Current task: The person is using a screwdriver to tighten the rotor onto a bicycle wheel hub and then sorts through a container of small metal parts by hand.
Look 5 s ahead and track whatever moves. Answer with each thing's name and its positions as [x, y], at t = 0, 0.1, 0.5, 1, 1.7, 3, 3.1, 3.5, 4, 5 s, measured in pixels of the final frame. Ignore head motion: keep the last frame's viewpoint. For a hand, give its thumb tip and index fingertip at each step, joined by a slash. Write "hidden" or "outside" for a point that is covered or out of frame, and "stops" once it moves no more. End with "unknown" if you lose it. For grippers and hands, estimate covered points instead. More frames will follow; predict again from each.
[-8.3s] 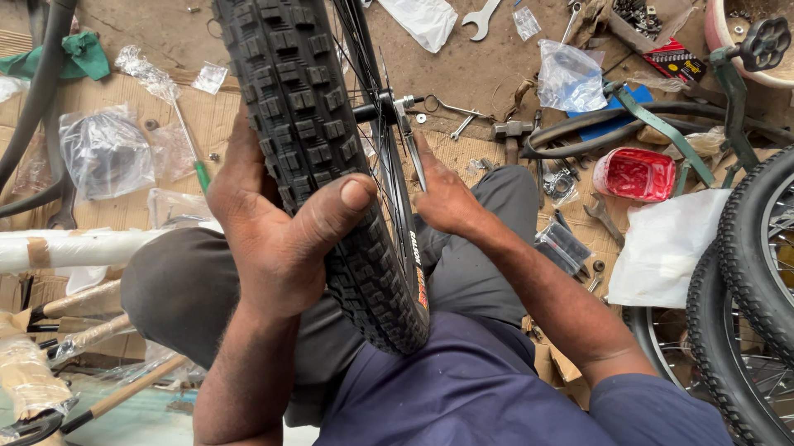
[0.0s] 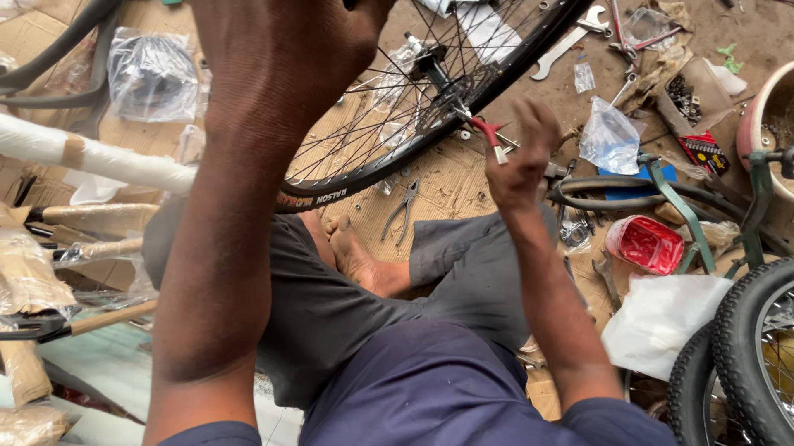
bicycle wheel with disc rotor: hidden hidden hidden [375, 44] [381, 91] [390, 91] [390, 95] [384, 92] [372, 87] [372, 95]
red three-way Y wrench: [489, 131] [490, 136] [499, 114] [503, 165] [533, 168] [488, 177] [480, 182] [458, 171] [409, 94] [404, 102]
right hand: [499, 135]/[513, 120] [497, 143]/[512, 129] [505, 119]/[504, 115] [513, 164]/[509, 165] [547, 173]/[545, 173] [502, 165]/[500, 158] [493, 167]/[490, 164] [458, 166]/[462, 161] [409, 90]/[414, 82] [401, 104]/[388, 100]

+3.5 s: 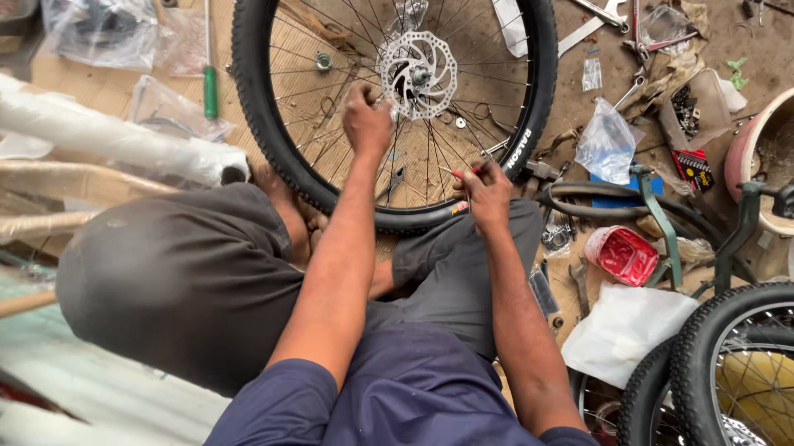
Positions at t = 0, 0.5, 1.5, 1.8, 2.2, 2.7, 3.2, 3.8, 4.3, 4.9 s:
red three-way Y wrench: [466, 176] [428, 83] [420, 91] [418, 94] [402, 89] [411, 88] [419, 87] [452, 84] [461, 233] [458, 230]
left hand: [386, 105]/[374, 97] [417, 97]/[400, 83] [416, 95]/[417, 77] [419, 87]/[418, 89] [422, 87]/[417, 84] [414, 92]/[413, 91] [416, 93]/[416, 93] [413, 95]/[416, 93] [415, 106]/[414, 99] [410, 98]/[407, 96]
right hand: [468, 170]/[472, 166] [429, 79]/[436, 71] [417, 94]/[404, 87] [421, 89]/[442, 90] [416, 73]/[410, 70] [425, 80]/[412, 74] [430, 80]/[431, 64] [461, 95]/[453, 87] [458, 244]/[464, 235] [457, 238]/[459, 226]

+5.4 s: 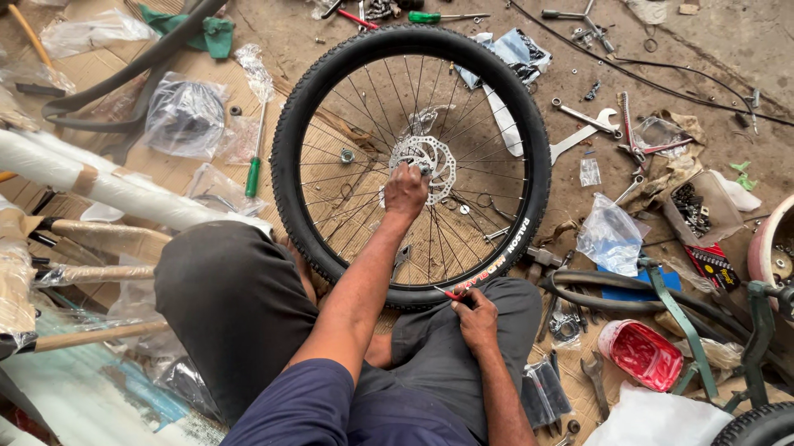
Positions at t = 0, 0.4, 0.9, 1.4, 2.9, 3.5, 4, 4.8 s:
bicycle wheel with disc rotor: [411, 166] [411, 168] [410, 165] [411, 159] [416, 152] [406, 148] [416, 158] [421, 169]
red three-way Y wrench: [457, 296] [453, 296] [454, 291] [456, 286] [452, 281] [465, 263] [460, 171] [462, 173]
left hand: [423, 178]/[417, 177] [423, 180]/[417, 179] [417, 178]/[412, 176] [430, 179]/[426, 177] [430, 167]/[422, 170] [427, 166]/[415, 156] [450, 182]/[460, 179] [460, 180]/[465, 179]
right hand: [454, 303]/[456, 293] [453, 303]/[455, 293] [453, 298]/[455, 288] [453, 294]/[455, 283] [451, 290]/[453, 281] [463, 266]/[465, 258] [468, 173]/[468, 164] [465, 175]/[466, 169]

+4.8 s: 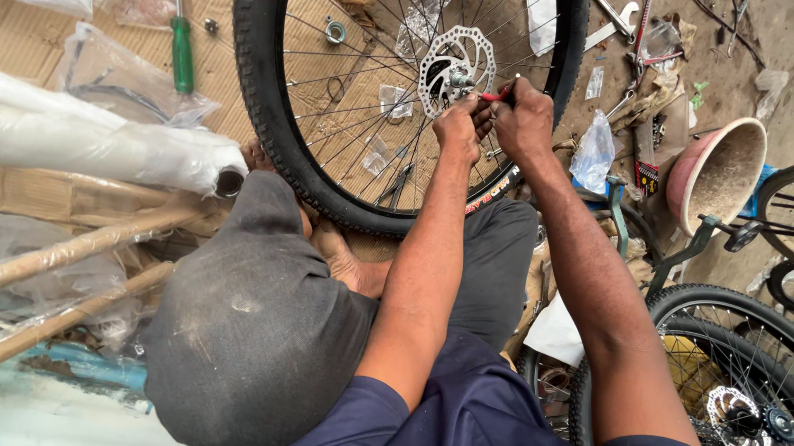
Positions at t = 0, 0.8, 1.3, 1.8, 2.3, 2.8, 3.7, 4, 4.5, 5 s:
bicycle wheel with disc rotor: [419, 72] [426, 69] [439, 55] [428, 63] [420, 67] [421, 71] [421, 80] stops
red three-way Y wrench: [496, 97] [487, 92] [496, 82] [500, 82] [504, 83] [487, 91] [492, 93] [484, 93] [492, 91] [486, 97]
left hand: [472, 96]/[478, 94] [411, 50]/[394, 59] [449, 31]/[429, 27] [444, 60]/[423, 58] [474, 88]/[482, 87] [472, 93]/[486, 89] [471, 96]/[479, 92] stops
right hand: [501, 101]/[503, 92] [490, 99]/[496, 92] [498, 94]/[502, 82] [495, 95]/[491, 88] [487, 81]/[500, 89] [492, 82]/[498, 96] [494, 89]/[507, 98] [492, 75]/[498, 94] [495, 89]/[508, 86] [494, 86]/[506, 95]

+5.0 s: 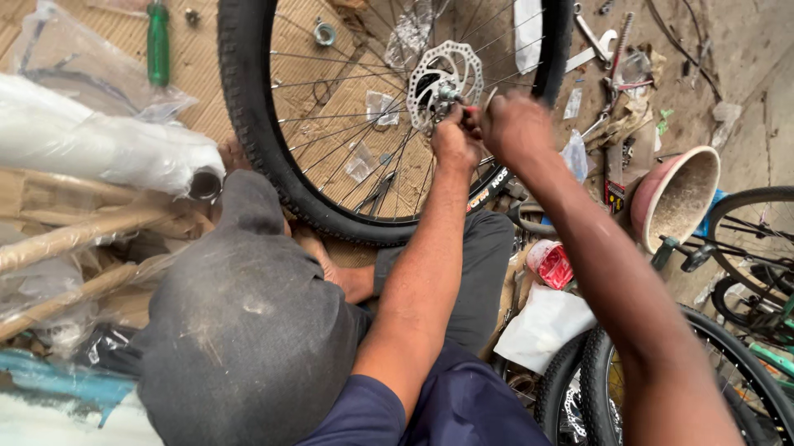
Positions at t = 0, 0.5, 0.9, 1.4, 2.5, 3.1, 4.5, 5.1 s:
bicycle wheel with disc rotor: [402, 82] [399, 80] [399, 79] [395, 79] [399, 80] [400, 80] [412, 58] [399, 52]
red three-way Y wrench: [475, 111] [474, 105] [465, 103] [465, 103] [469, 109] [472, 105] [516, 156] [445, 319]
left hand: [455, 106]/[466, 106] [451, 108]/[463, 105] [453, 108]/[463, 104] [448, 106]/[458, 103] [455, 106]/[466, 104] [451, 110]/[460, 106] [454, 169]/[452, 159] [414, 216]/[408, 181]
right hand: [485, 102]/[495, 111] [470, 106]/[475, 115] [477, 107]/[486, 101] [472, 100]/[476, 108] [473, 105]/[482, 114] [474, 101]/[478, 106] [524, 150]/[511, 155] [441, 321]/[443, 309]

